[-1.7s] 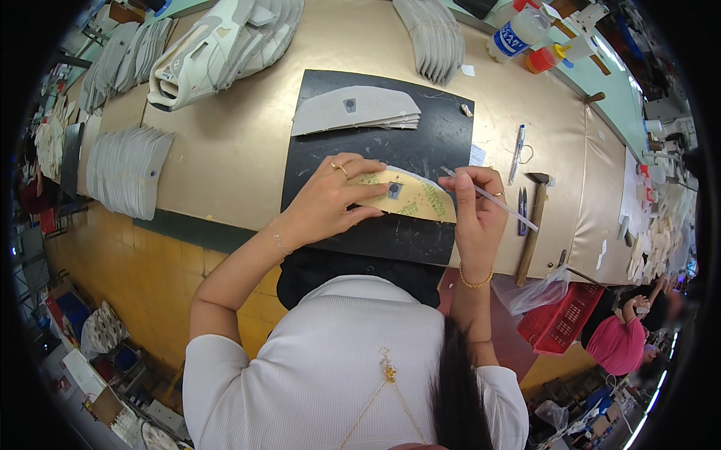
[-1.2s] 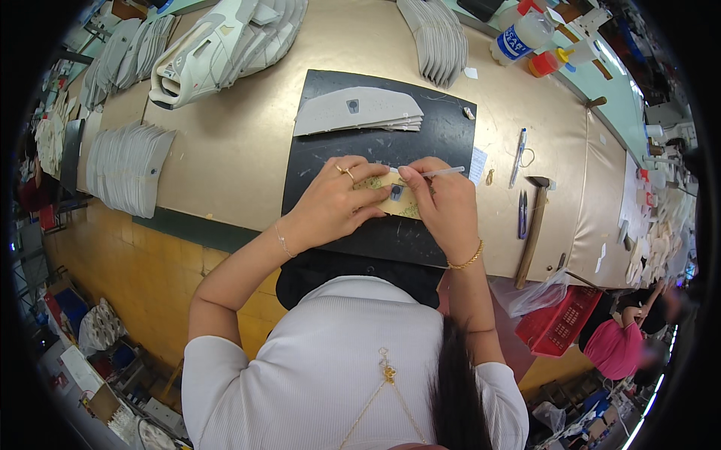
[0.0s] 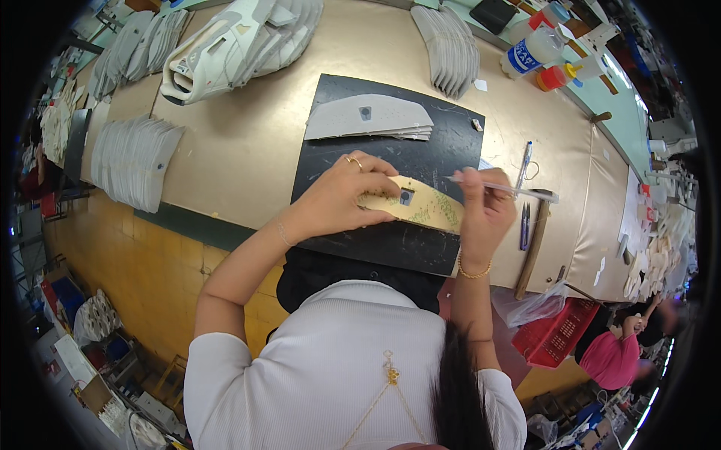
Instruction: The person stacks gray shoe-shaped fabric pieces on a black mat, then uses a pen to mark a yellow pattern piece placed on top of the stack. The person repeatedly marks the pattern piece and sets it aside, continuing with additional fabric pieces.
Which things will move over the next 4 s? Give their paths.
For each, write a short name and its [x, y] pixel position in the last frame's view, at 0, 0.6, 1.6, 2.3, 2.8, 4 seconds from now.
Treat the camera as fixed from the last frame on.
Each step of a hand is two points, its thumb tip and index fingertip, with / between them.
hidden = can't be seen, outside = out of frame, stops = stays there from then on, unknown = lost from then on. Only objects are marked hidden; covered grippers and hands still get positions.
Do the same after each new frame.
yellow pattern template: [410, 201] [410, 205] [405, 203] [408, 203] [384, 114] [404, 202]
thin silver marking pen: [501, 188] [513, 209] [435, 179] [466, 173] [541, 213] [440, 179]
left hand: [383, 217]/[393, 192] [382, 223]/[393, 200] [384, 221]/[394, 202] [383, 221]/[394, 199] [362, 148]/[365, 115] [383, 223]/[393, 200]
right hand: [463, 174]/[463, 179] [474, 189]/[475, 190] [409, 184]/[415, 186] [427, 170]/[434, 175] [512, 190]/[508, 194] [412, 183]/[416, 183]

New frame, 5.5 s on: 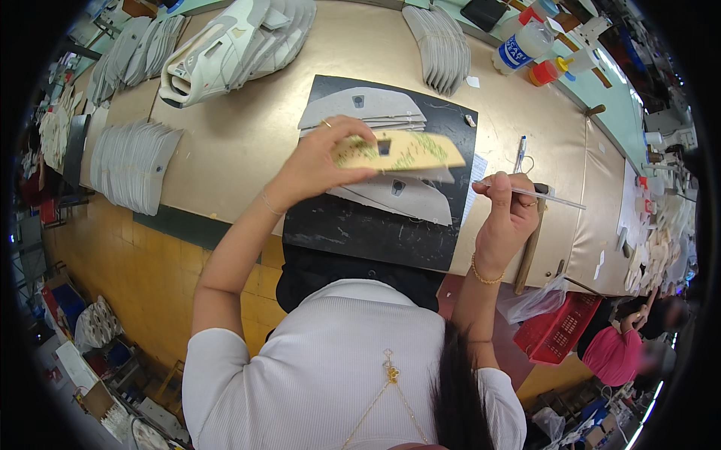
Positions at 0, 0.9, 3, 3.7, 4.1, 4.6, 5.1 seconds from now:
yellow pattern template: [395, 151] [403, 194] [396, 153] [403, 197] [402, 197] [401, 197] [409, 188]
thin silver marking pen: [531, 193] [514, 198] [522, 209] [480, 190] [439, 174] [429, 171] [514, 190]
gray fabric piece: [415, 174] [359, 105] hidden hidden hidden hidden hidden
left hand: [370, 173]/[370, 143] [377, 211]/[388, 189] [362, 168]/[371, 143] [379, 217]/[390, 193] [382, 215]/[391, 193] [381, 215]/[392, 194] [380, 202]/[391, 176]
right hand: [495, 175]/[492, 182] [473, 184]/[473, 184] [483, 182]/[483, 189] [436, 179]/[437, 178] [408, 177]/[411, 178] [404, 178]/[407, 179] [475, 169]/[470, 169]

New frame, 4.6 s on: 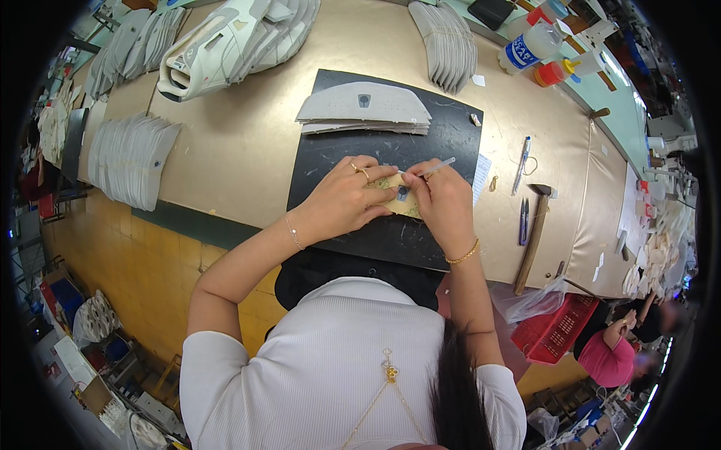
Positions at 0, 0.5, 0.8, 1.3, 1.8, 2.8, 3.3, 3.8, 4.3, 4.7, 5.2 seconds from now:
yellow pattern template: [403, 196] [411, 187] [381, 106] [407, 195] [405, 195] [403, 194] [387, 117] [405, 194] stops
thin silver marking pen: [431, 170] [519, 192] [534, 206] [506, 208] [466, 186] [436, 169] [533, 212] [512, 207] [448, 175] [427, 168] [427, 171]
left hand: [383, 213]/[394, 192] [382, 201]/[393, 175] [356, 135]/[363, 102] [383, 214]/[394, 189] [381, 214]/[394, 190] [385, 211]/[392, 191] [364, 146]/[366, 113] [381, 213]/[394, 188] stops
right hand: [406, 176]/[409, 177] [479, 169]/[474, 169] [503, 182]/[497, 179] [476, 178]/[470, 169] [434, 172]/[431, 175] [410, 166]/[414, 170] [516, 190]/[499, 189] [485, 190]/[473, 191] [416, 172]/[419, 177] [400, 168]/[409, 174] [402, 168]/[410, 172]

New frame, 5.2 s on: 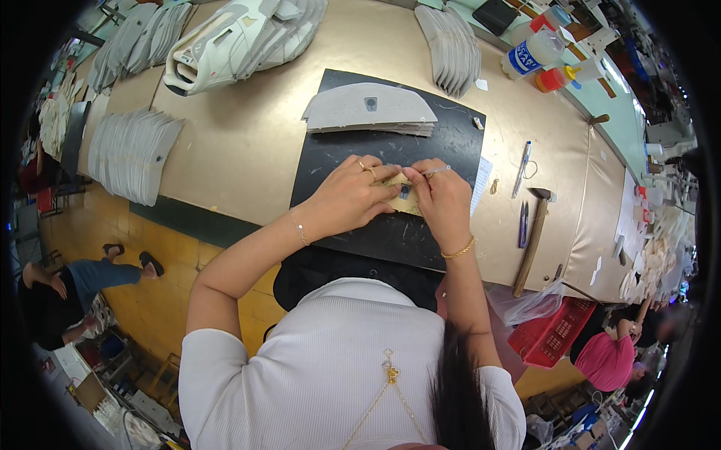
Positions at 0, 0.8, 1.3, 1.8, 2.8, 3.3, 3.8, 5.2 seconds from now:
yellow pattern template: [406, 195] [407, 149] [408, 192] stops
thin silver marking pen: [430, 172] [541, 211] [519, 204] [507, 203] [438, 175] [429, 162] [433, 176] [502, 188]
left hand: [387, 211]/[396, 189] [378, 170]/[387, 140] [382, 207]/[394, 184] [385, 213]/[395, 190] [388, 211]/[398, 190] [388, 211]/[399, 191] [388, 212]/[398, 190] [385, 217]/[395, 191]
right hand: [405, 169]/[413, 173] [523, 189]/[507, 188] [497, 185]/[484, 186] [481, 185]/[470, 186] [414, 171]/[417, 173] [406, 170]/[416, 174] [410, 162]/[419, 172] [484, 170]/[475, 163]

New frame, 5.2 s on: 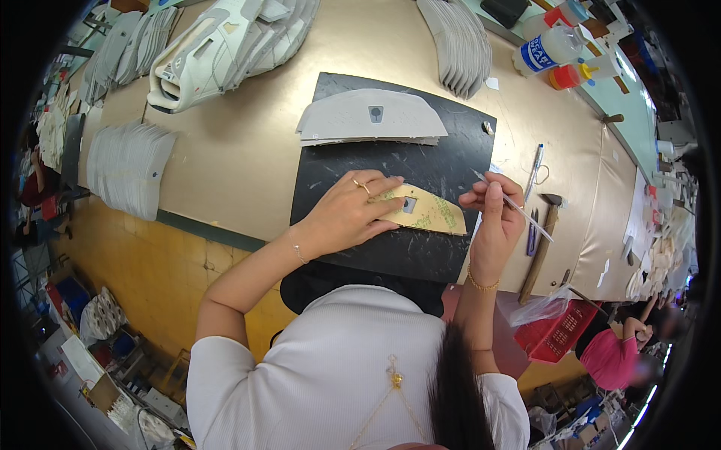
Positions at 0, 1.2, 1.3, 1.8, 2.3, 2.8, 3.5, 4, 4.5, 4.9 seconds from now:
yellow pattern template: [413, 208] [408, 207] [406, 207] [405, 209] [416, 197] [394, 116] [377, 136] [411, 204] [410, 202] [408, 200]
thin silver marking pen: [514, 205] [436, 186] [432, 187] [427, 185] [528, 232] [531, 240] [443, 240] [498, 254] [487, 251] [458, 187]
gray fabric piece: hidden hidden hidden hidden hidden [427, 132] [375, 97] hidden hidden hidden
gray fabric piece: hidden hidden hidden hidden hidden [401, 173] [399, 184] [373, 101] stops
left hand: [389, 229]/[400, 202] [388, 223]/[397, 202] [387, 222]/[395, 202] [388, 221]/[395, 201] [388, 212]/[397, 180] [367, 145]/[361, 107] [345, 175]/[340, 131] [383, 220]/[396, 195] [384, 218]/[395, 193] [386, 214]/[396, 195]
right hand: [495, 185]/[485, 175] [411, 186]/[418, 187] [409, 187]/[416, 188] [402, 183]/[417, 189] [515, 210]/[505, 216] [514, 198]/[504, 187] [441, 213]/[438, 203] [490, 221]/[494, 214] [480, 216]/[485, 199] [421, 182]/[424, 184]

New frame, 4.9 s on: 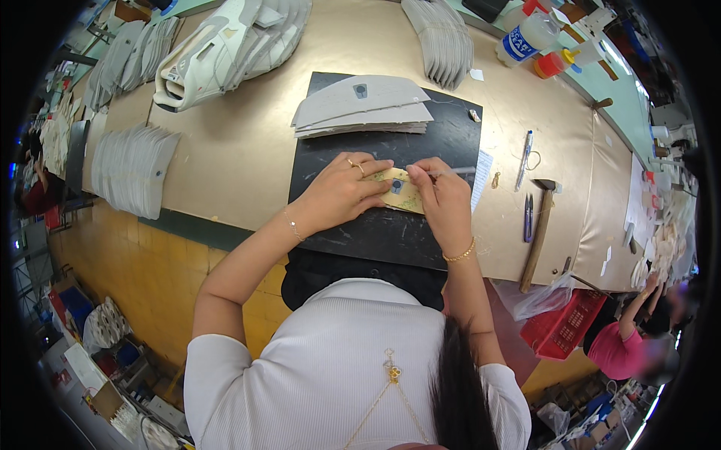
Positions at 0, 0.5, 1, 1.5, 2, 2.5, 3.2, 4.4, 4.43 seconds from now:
yellow pattern template: [400, 189] [398, 191] [398, 190] [405, 192] [410, 178] [404, 193] [401, 192] [410, 192] [411, 191]
thin silver marking pen: [446, 172] [415, 164] [419, 166] [501, 172] [517, 212] [497, 208] [428, 170] [520, 196] [531, 202]
right hand: [409, 169]/[413, 172] [392, 166]/[405, 171] [391, 167]/[408, 176] [467, 150]/[460, 165] [496, 185]/[484, 178] [483, 186]/[471, 174] [405, 168]/[411, 173] [482, 171]/[481, 184] [498, 175]/[495, 188]

